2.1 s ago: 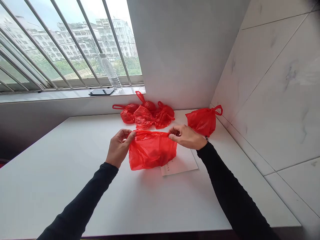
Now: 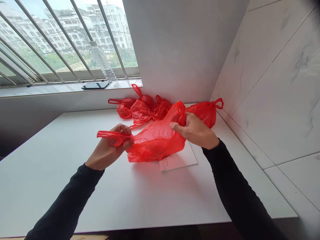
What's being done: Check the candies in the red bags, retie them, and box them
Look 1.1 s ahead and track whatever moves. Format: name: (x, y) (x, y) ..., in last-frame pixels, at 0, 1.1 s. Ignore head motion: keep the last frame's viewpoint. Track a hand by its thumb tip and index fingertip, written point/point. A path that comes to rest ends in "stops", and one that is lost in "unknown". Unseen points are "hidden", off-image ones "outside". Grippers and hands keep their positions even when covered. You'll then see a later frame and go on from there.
red plastic bag of candies: (155, 142) (156, 157)
left hand: (134, 142)/(129, 136) (132, 157)/(122, 160)
right hand: (172, 126)/(186, 126) (181, 159)/(193, 154)

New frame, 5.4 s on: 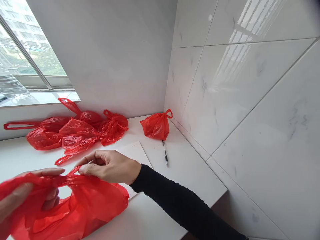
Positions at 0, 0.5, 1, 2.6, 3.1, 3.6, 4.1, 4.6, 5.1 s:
red plastic bag of candies: (75, 210) (61, 210) (43, 227) hidden hidden hidden hidden hidden hidden
red plastic bag of candies: (79, 136) (79, 136) (79, 136) (79, 136) (79, 136) (79, 136) (79, 136) (89, 208) (100, 187)
right hand: (69, 188)/(74, 171) (65, 209)/(58, 203) outside outside outside outside outside (87, 191)/(89, 191) (123, 158)/(117, 158)

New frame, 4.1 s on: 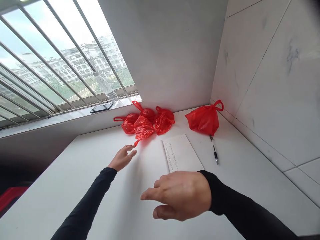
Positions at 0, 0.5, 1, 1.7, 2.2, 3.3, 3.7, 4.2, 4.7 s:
red plastic bag of candies: (143, 128) (154, 171) (158, 160) (163, 151) (162, 152) (162, 150) (170, 154) (162, 145) (163, 154)
left hand: (139, 148)/(137, 147) (145, 154)/(151, 144) (148, 159)/(152, 156) (153, 165)/(155, 157) (145, 158)/(149, 156) (142, 154)/(144, 142) (161, 166)/(161, 149) (128, 147)/(132, 142) (142, 149)/(134, 148)
right hand: (155, 219)/(144, 201) (154, 161)/(155, 160) (173, 142)/(169, 142) (167, 142)/(164, 135) (169, 148)/(166, 151) (171, 140)/(172, 140) (169, 159)/(165, 152) (177, 134)/(176, 135) (156, 157)/(144, 156)

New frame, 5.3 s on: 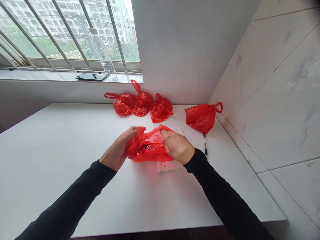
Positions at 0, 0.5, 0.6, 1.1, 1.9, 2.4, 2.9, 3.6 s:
red plastic bag of candies: (151, 145) (154, 146) (153, 144) (154, 143) (156, 151) (155, 150) (153, 148) (151, 146)
left hand: (141, 129)/(146, 131) (131, 127)/(138, 126) (128, 126)/(135, 127) (135, 127)/(133, 135) (144, 147)/(145, 149) (142, 142)/(139, 139) (143, 130)/(149, 132) (141, 128)/(137, 140)
right hand: (166, 141)/(160, 135) (155, 150)/(152, 152) (154, 144)/(154, 148) (154, 137)/(157, 142) (171, 150)/(170, 148) (175, 153)/(168, 150) (173, 153)/(167, 144) (158, 148)/(156, 144)

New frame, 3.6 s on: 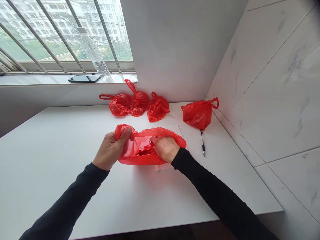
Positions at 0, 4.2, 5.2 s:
red plastic bag of candies: (146, 147) (158, 157) (145, 150)
left hand: (134, 129)/(131, 141) (144, 134)/(142, 125) (116, 118)/(121, 126)
right hand: (154, 147)/(152, 144) (151, 135)/(147, 132) (155, 131)/(150, 134)

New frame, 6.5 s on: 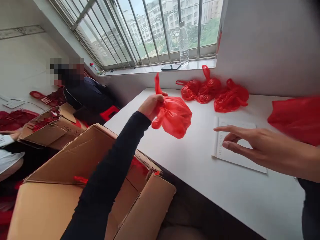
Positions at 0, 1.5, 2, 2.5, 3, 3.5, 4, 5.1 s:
red plastic bag of candies: (231, 98) (231, 98) (231, 98) (225, 91) (200, 115) (199, 130) (204, 124) (210, 115)
right hand: (224, 144)/(214, 131) (228, 139)/(216, 128) (225, 142)/(212, 128) (232, 141)/(220, 130) (223, 150)/(209, 136) (220, 122)/(215, 120) (230, 114)/(237, 120) (246, 107)/(244, 112)

